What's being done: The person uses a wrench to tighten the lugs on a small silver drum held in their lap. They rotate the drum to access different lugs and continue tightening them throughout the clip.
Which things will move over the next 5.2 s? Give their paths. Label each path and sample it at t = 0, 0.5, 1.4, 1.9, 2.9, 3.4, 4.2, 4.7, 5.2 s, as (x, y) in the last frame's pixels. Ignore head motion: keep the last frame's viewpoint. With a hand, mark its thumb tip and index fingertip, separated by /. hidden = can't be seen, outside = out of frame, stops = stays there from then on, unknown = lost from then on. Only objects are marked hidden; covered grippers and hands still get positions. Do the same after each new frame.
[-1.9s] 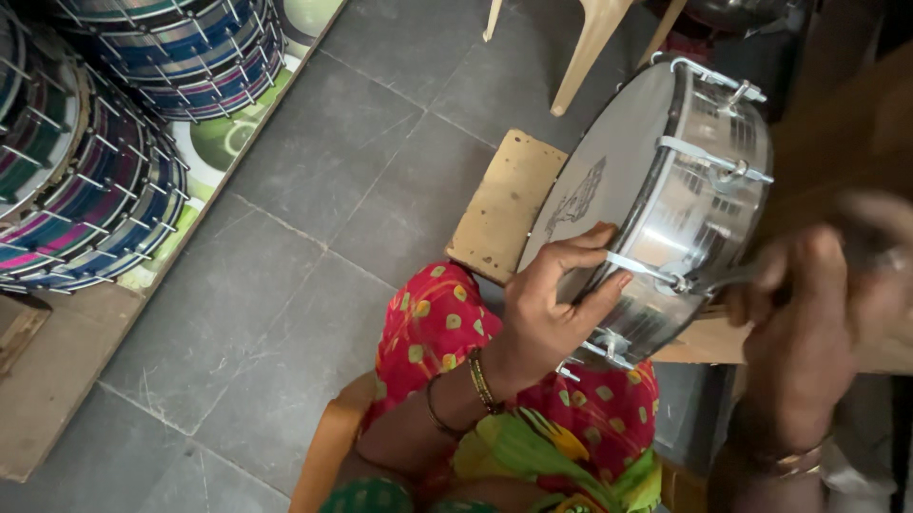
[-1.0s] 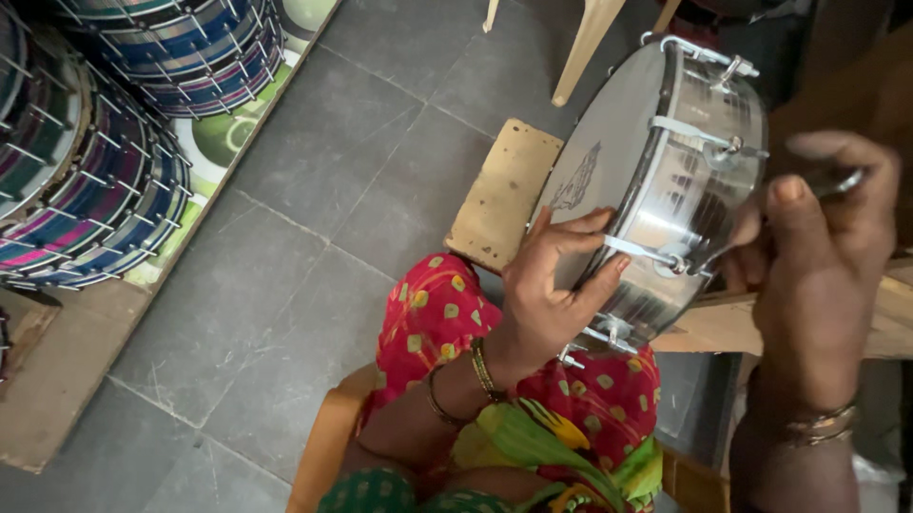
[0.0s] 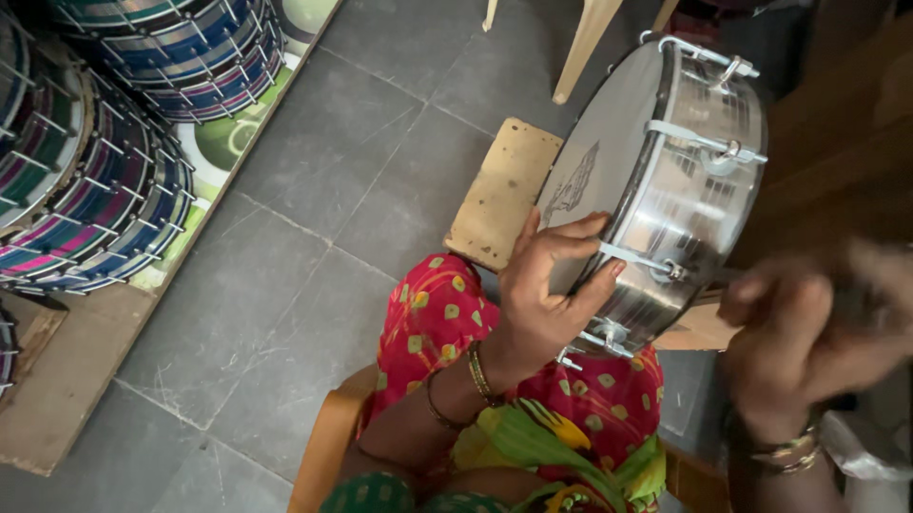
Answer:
metal wrench: (792, 288) (764, 234) (785, 247) (735, 353) (764, 345) (790, 303) (778, 264) (774, 310) (765, 351)
left hand: (613, 270)/(585, 249) (614, 278)/(588, 260) (613, 277)/(584, 257) (618, 281)/(596, 261) (624, 290)/(599, 268) (612, 288)/(592, 268) (608, 285)/(583, 267) stops
right hand: (796, 280)/(824, 246) (793, 196)/(798, 169) (785, 200)/(786, 182) (768, 372)/(725, 348) (769, 329)/(780, 302) (843, 290)/(791, 296) (824, 233)/(786, 268) (771, 283)/(801, 263) (794, 312)/(770, 308)

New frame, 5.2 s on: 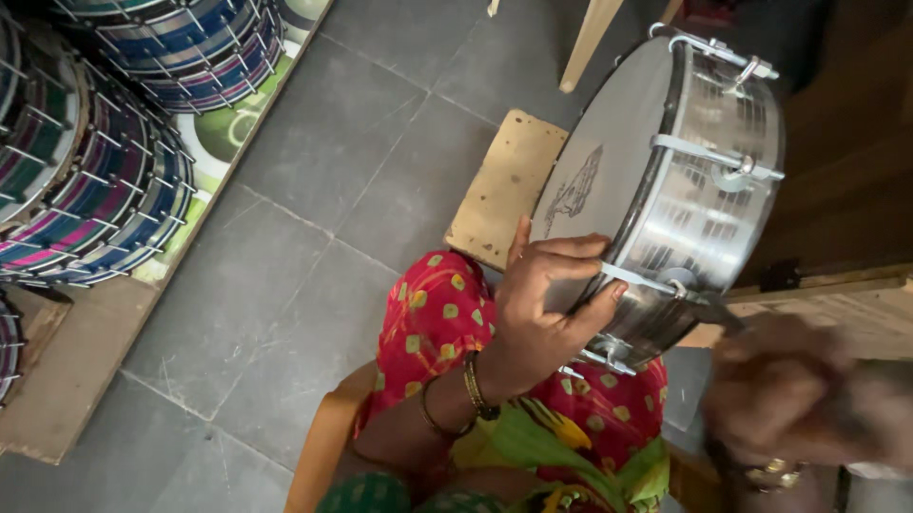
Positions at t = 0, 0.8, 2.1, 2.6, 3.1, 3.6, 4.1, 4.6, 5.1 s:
small silver drum: (655, 202) (655, 208) (645, 201) (650, 194) (646, 198) (649, 235) (665, 236) (652, 216) (642, 229)
metal wrench: (778, 363) (798, 304) (741, 363) (793, 353) (829, 272) (807, 367) (858, 324) (802, 245) (812, 168)
left hand: (616, 288)/(589, 269) (617, 293)/(597, 266) (610, 282)/(584, 252) (624, 301)/(600, 267) (640, 294)/(609, 248) (668, 259)/(648, 153) (653, 234)/(629, 136) (642, 235)/(617, 169) (625, 269)/(603, 204)
right hand: (811, 324)/(785, 318) (826, 296)/(794, 295) (785, 416)/(703, 351) (790, 346)/(774, 337) (847, 242)/(869, 218) (808, 361)/(860, 350) outside/(853, 334) (810, 242)/(888, 233) (829, 117)/(856, 72)

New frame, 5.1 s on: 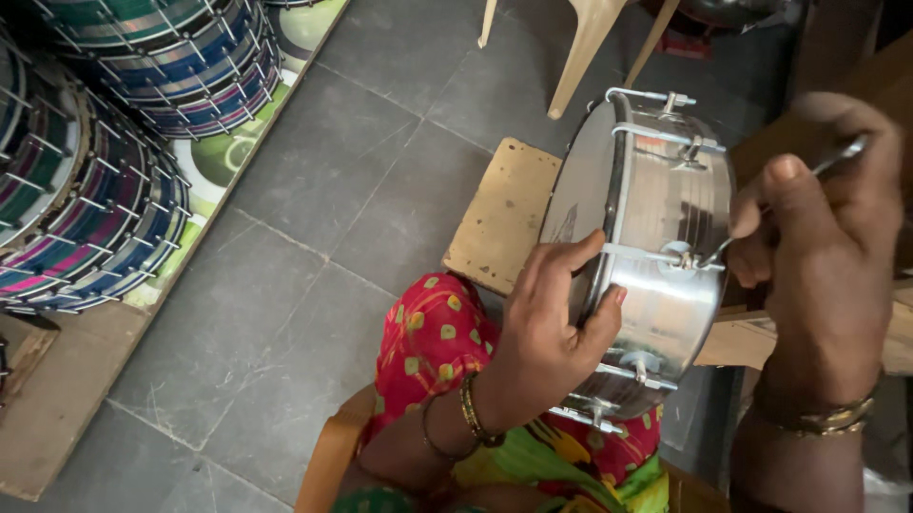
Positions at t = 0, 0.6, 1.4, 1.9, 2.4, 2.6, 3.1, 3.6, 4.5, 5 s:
small silver drum: (632, 256) (646, 269) (645, 271) (638, 280) (630, 237) (633, 237) (629, 239) (630, 242) (629, 243) (625, 236)
metal wrench: (782, 202) (832, 292) (775, 118) (802, 136) (789, 103) (791, 97) (845, 141) (789, 386) (774, 318) (716, 389)
left hand: (617, 293)/(595, 233) (610, 334)/(591, 263) (621, 359)/(600, 263) (628, 411)/(611, 313) (616, 362)/(604, 280) (638, 354)/(601, 244) (620, 300)/(648, 283) (650, 306)/(634, 293) (668, 318)/(622, 307) (664, 302)/(624, 293)
right hand: (793, 158)/(815, 118) (905, 293)/(832, 303) (773, 119)/(757, 130) (803, 125)/(779, 138) (790, 99)/(768, 116) (785, 92)/(766, 108) (833, 166)/(817, 152) (834, 394)/(817, 376) (772, 275)/(781, 250) (704, 409)/(739, 389)

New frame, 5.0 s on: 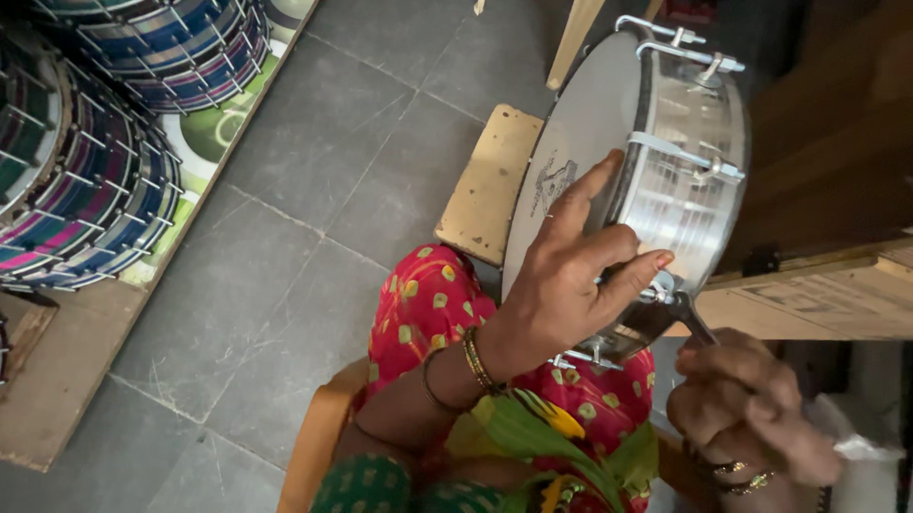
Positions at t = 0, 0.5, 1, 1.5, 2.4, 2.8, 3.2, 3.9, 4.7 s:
metal wrench: (720, 356) (767, 241) (747, 336) (792, 289) (791, 283) (766, 327) (773, 247) (765, 263) (782, 291)
left hand: (668, 266)/(626, 258) (667, 262)/(631, 253) (665, 258)/(622, 256) (655, 246)/(617, 249) (663, 259)/(626, 256) (663, 259)/(621, 259) (667, 256)/(629, 253) (671, 279)/(626, 274) (674, 290)/(627, 285)
right hand: (707, 377)/(746, 355) (783, 219)/(769, 199) (767, 328)/(757, 298) (813, 270)/(816, 234) (838, 262)/(832, 232) (779, 311)/(787, 278) (802, 204)/(803, 179) (768, 229)/(786, 199) (781, 263)/(808, 235)

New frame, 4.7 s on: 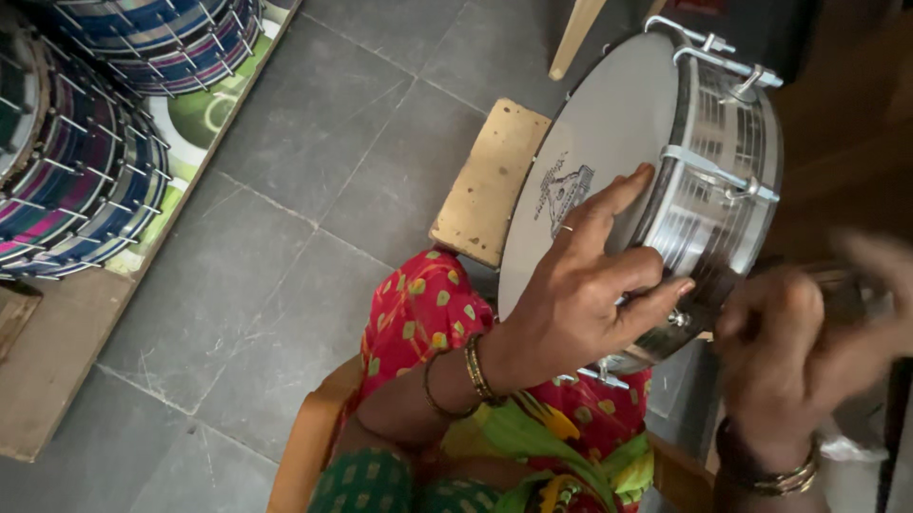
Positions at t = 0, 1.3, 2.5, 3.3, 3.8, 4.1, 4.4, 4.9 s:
small silver drum: (642, 204) (640, 208) (636, 196) (642, 210) (630, 223) (634, 237) (630, 226) (627, 220)
metal wrench: (792, 302) (805, 313) (748, 358) (762, 363) (743, 419) (821, 356) (812, 341) (754, 362)
left hand: (682, 298)/(633, 292) (672, 280)/(630, 279) (671, 269)/(624, 271) (660, 258)/(628, 212) (638, 227)/(638, 150) (650, 271)/(660, 185) (643, 273)/(657, 196) (633, 275)/(638, 180)
right hand: (792, 274)/(820, 246) (844, 279)/(885, 239) (758, 347)/(779, 336) (750, 341)/(818, 325) (785, 425)/(785, 396) (866, 401)/(844, 358) (853, 378)/(822, 345) (803, 384)/(800, 340)

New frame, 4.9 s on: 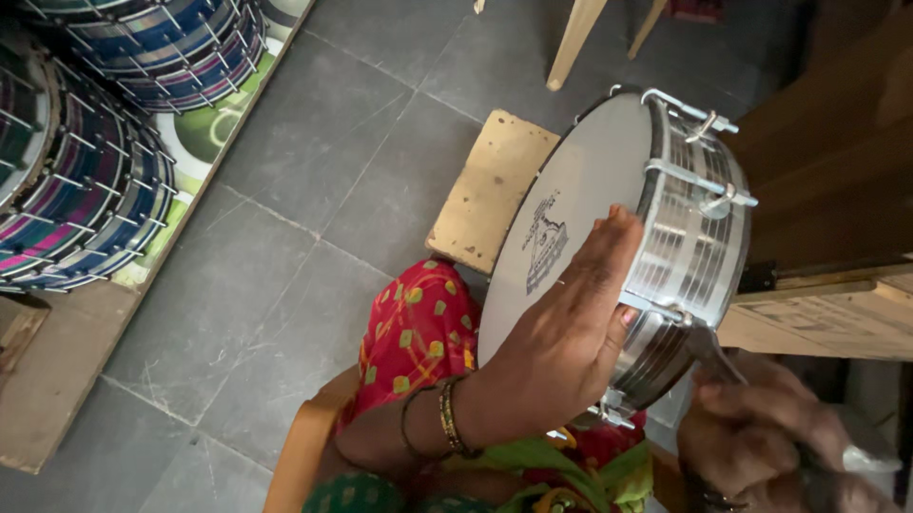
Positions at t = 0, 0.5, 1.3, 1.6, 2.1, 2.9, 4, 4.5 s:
metal wrench: (745, 396) (794, 370) (795, 286) (809, 339) (776, 258) (771, 255) (780, 386) (796, 276)
right hand: (794, 422)/(792, 375) (814, 328)/(811, 304) (803, 268)/(822, 229) (841, 346)/(821, 342) (787, 240)/(781, 219) (797, 233)/(762, 266) (798, 359)/(839, 337) (811, 248)/(829, 210)

